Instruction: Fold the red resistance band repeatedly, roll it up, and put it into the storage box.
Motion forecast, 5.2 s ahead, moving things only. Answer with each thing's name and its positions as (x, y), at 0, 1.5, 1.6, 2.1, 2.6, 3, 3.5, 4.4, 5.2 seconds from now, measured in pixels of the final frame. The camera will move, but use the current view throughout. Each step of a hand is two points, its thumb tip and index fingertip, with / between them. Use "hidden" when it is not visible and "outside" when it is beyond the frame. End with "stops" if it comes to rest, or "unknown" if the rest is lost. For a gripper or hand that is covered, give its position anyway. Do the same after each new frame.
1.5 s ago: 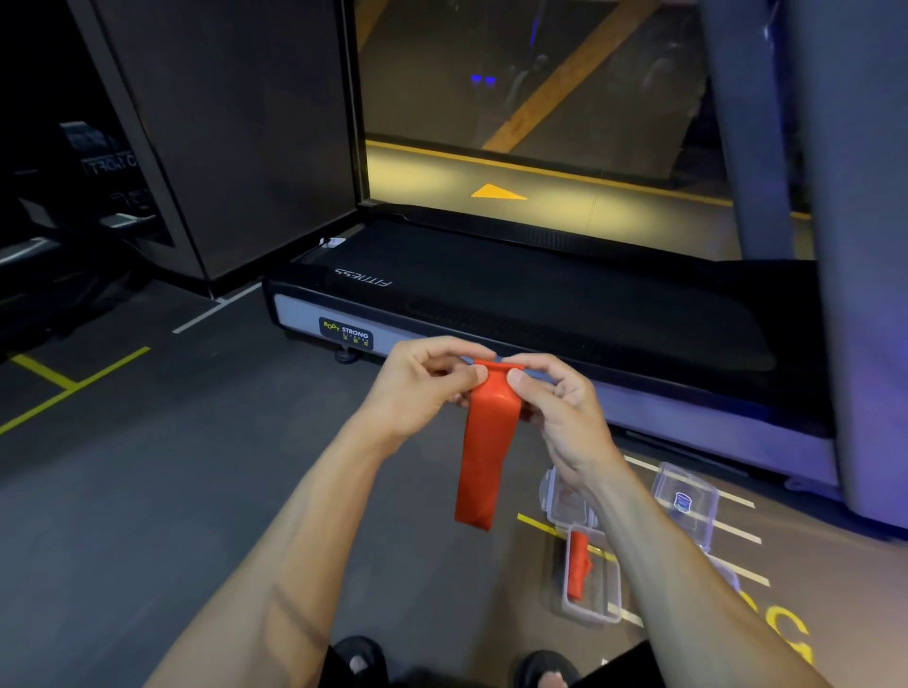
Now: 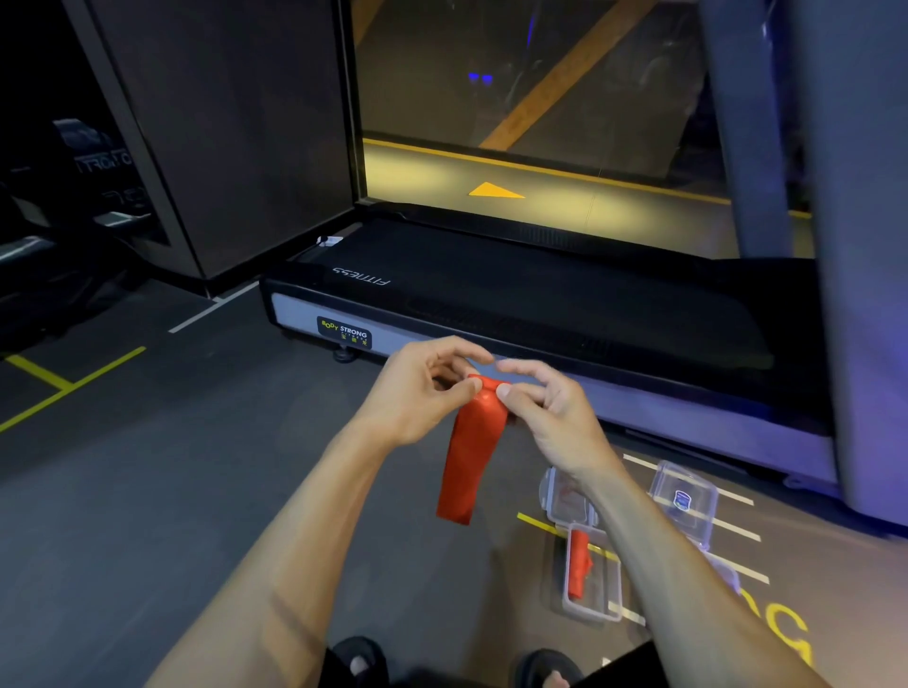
red resistance band: (472, 445) (476, 451) (474, 448) (477, 446) (477, 446) (478, 448) (486, 443) (491, 447) (482, 446)
left hand: (475, 384)/(488, 361) (488, 396)/(485, 385) (485, 392)/(482, 386) (485, 391)/(485, 382) (483, 393)/(482, 381) (473, 390)/(480, 377) (474, 382)/(482, 375) (485, 379)/(490, 373) (481, 393)/(481, 378)
right hand: (500, 387)/(495, 372) (502, 393)/(505, 384) (500, 392)/(503, 377) (506, 390)/(505, 383) (504, 388)/(501, 380) (502, 382)/(500, 360) (507, 378)/(515, 376) (503, 386)/(504, 372) (497, 394)/(496, 388)

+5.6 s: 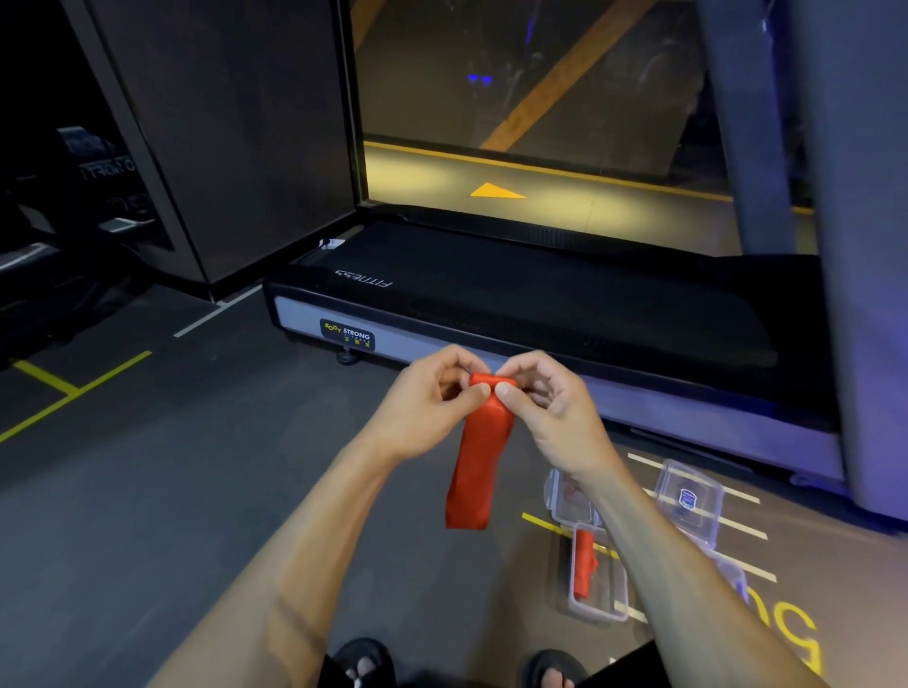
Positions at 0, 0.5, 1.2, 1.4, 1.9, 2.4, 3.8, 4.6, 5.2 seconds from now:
red resistance band: (478, 448) (477, 440) (474, 443) (474, 441) (482, 435) (473, 439) (474, 437) (474, 431) (496, 433)
left hand: (493, 388)/(491, 381) (486, 386)/(486, 375) (487, 382)/(491, 386) (487, 383)/(493, 378) (494, 387)/(486, 382) (484, 385)/(488, 377) (487, 379)/(486, 377) (489, 378)/(485, 378) (493, 400)/(499, 406)
right hand: (497, 389)/(499, 382) (500, 383)/(495, 382) (502, 388)/(499, 384) (495, 386)/(495, 381) (497, 388)/(502, 383) (497, 385)/(492, 380) (502, 378)/(497, 376) (500, 390)/(500, 377) (511, 378)/(516, 364)

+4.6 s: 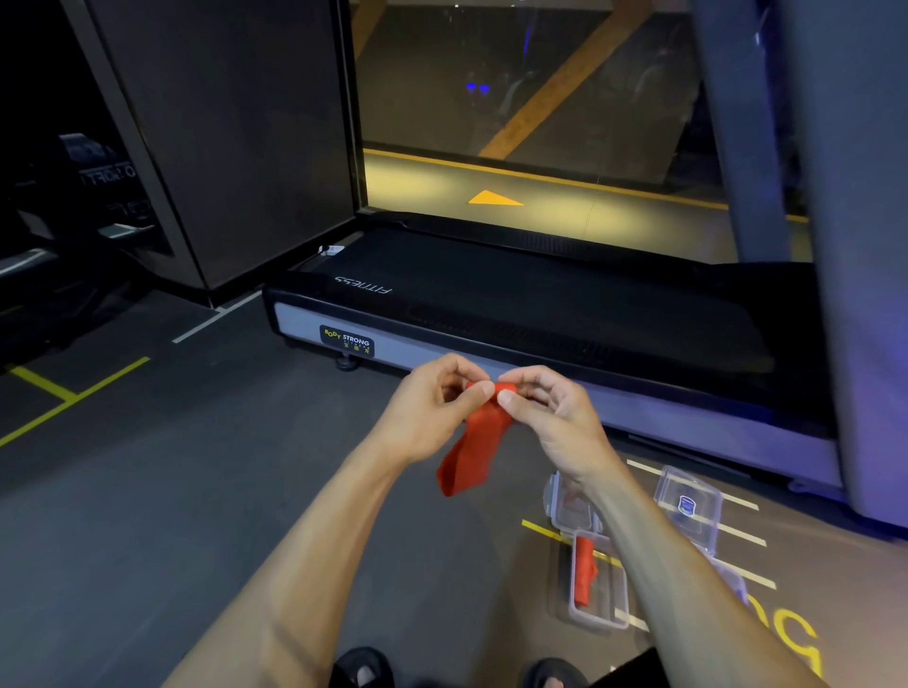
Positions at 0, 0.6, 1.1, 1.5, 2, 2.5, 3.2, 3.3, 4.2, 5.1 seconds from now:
red resistance band: (477, 438) (498, 440) (497, 441) (497, 437) (492, 432) (480, 450) (477, 442) (475, 442) (470, 447) (459, 446)
left hand: (491, 386)/(487, 385) (495, 407)/(501, 413) (498, 402)/(499, 409) (496, 403)/(503, 414) (495, 396)/(504, 407) (493, 409)/(489, 425) (496, 407)/(485, 432) (495, 407)/(483, 429) (505, 417)/(485, 435) (490, 420)/(469, 434)
right hand: (502, 397)/(502, 384) (513, 385)/(517, 371) (512, 387)/(519, 374) (512, 386)/(520, 373) (510, 391)/(510, 375) (502, 426)/(510, 412) (514, 404)/(526, 384) (510, 407)/(522, 386) (494, 445)/(513, 412) (493, 424)/(486, 419)

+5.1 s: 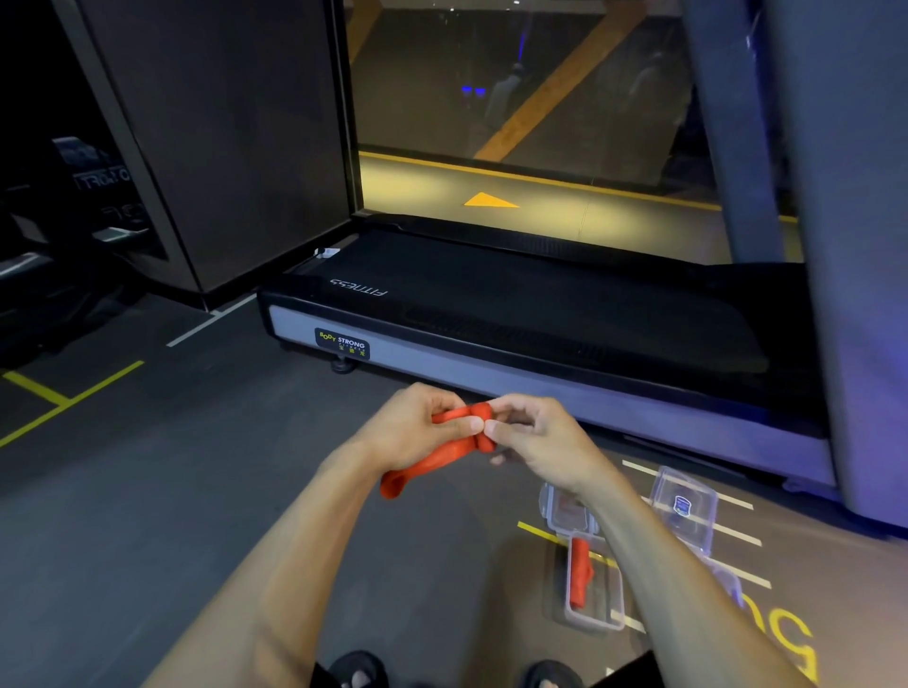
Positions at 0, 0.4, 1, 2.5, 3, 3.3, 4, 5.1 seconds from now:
red resistance band: (451, 448) (467, 432) (463, 444) (464, 444) (464, 443) (467, 440) (470, 437) (532, 452)
left hand: (481, 422)/(461, 436) (468, 430)/(443, 448) (481, 433)/(469, 447) (480, 427)/(467, 444) (478, 424)/(468, 439) (480, 421)/(471, 433) (477, 424)/(464, 436) (532, 434)/(528, 453)
right hand: (485, 426)/(477, 421) (495, 415)/(501, 411) (481, 430)/(488, 412) (481, 435)/(491, 430) (482, 430)/(476, 427) (475, 432)/(482, 427) (477, 438)/(480, 431) (520, 472)/(544, 444)

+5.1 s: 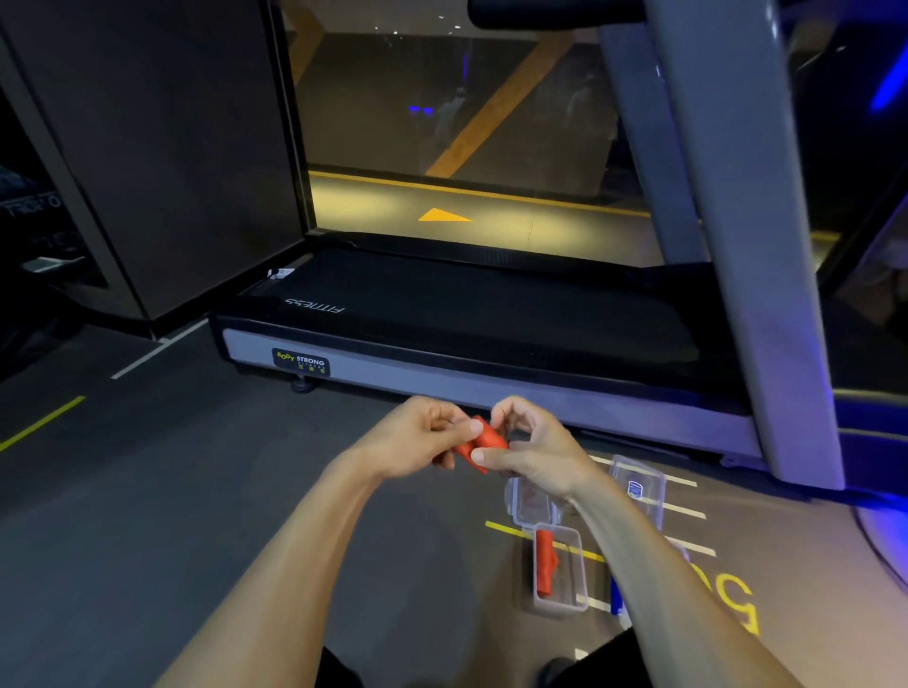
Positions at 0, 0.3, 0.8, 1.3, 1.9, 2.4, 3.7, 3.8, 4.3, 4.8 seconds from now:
red resistance band: (482, 441) (521, 415) (619, 378) (587, 435) (561, 504) stops
small clear lid with red writing: (533, 501) (533, 501) (533, 501) (533, 501) (533, 501) (533, 501) (536, 496) (534, 495) (545, 496) (557, 562)
left hand: (480, 424)/(478, 442) (495, 412)/(504, 411) (585, 386)/(582, 376) (569, 461)/(564, 451) (538, 539)/(526, 535) (535, 542)/(530, 536) (510, 491)/(514, 485) (510, 492)/(510, 489) (521, 489)/(520, 482) (530, 552)/(530, 547)
right hand: (470, 459)/(490, 432) (525, 415)/(517, 419) (601, 379)/(602, 368) (572, 454)/(580, 454) (554, 533)/(561, 540) (555, 527)/(561, 532) (560, 497)/(560, 492) (556, 497)/(559, 494) (574, 492)/(570, 497) (585, 558)/(588, 560)

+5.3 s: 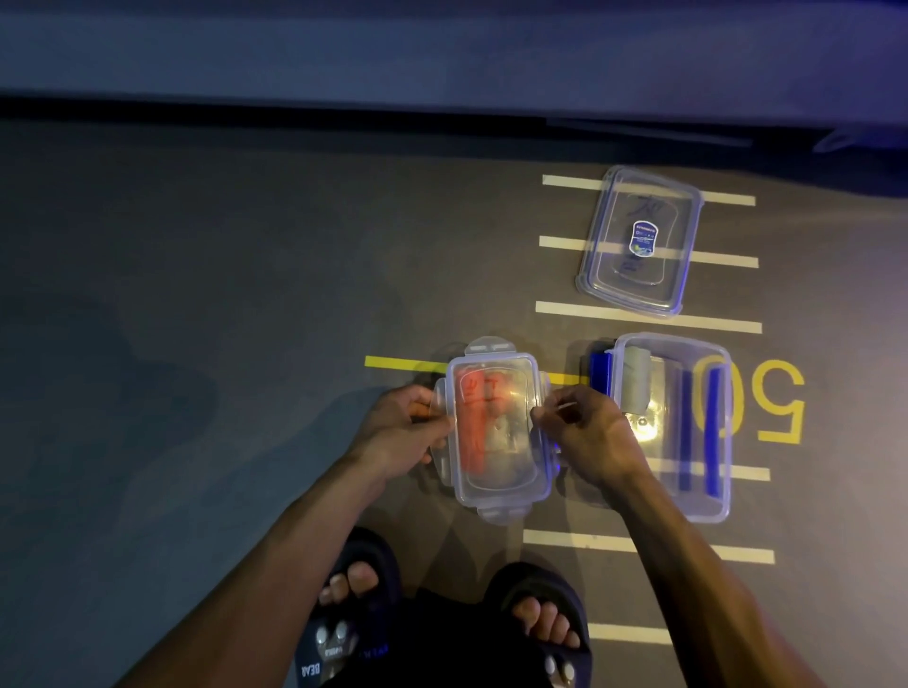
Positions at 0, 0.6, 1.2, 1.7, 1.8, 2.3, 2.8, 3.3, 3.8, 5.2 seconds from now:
small clear storage box: (498, 433) (498, 433) (497, 434) (495, 417) (482, 375) (483, 360) (483, 360) (483, 360) (483, 360) (472, 357)
small clear lid with red writing: (497, 428) (498, 430) (497, 430) (495, 414) (482, 372) (485, 356) (485, 356) (485, 356) (485, 356) (474, 354)
large clear lid with blue label: (641, 240) (641, 240) (641, 240) (641, 240) (641, 240) (641, 240) (658, 249) (678, 428) (674, 429) (583, 361)
large clear box with blue latches: (670, 424) (670, 424) (670, 424) (670, 424) (670, 424) (670, 424) (670, 424) (670, 424) (670, 424) (584, 365)
left hand: (449, 419)/(449, 416) (457, 422)/(448, 404) (451, 422)/(480, 326) (454, 399)/(481, 329) (450, 359)/(453, 288) (540, 274)/(562, 261) (606, 249)/(592, 235) (637, 446)/(622, 459) (638, 434)/(597, 439) (414, 373)/(429, 353)
right hand: (537, 405)/(542, 407) (530, 408)/(534, 407) (498, 494)/(524, 393) (482, 492)/(535, 383) (474, 454)/(520, 354) (647, 282)/(650, 252) (695, 284)/(698, 278) (732, 482)/(742, 465) (729, 442)/(733, 457) (640, 384)/(643, 372)

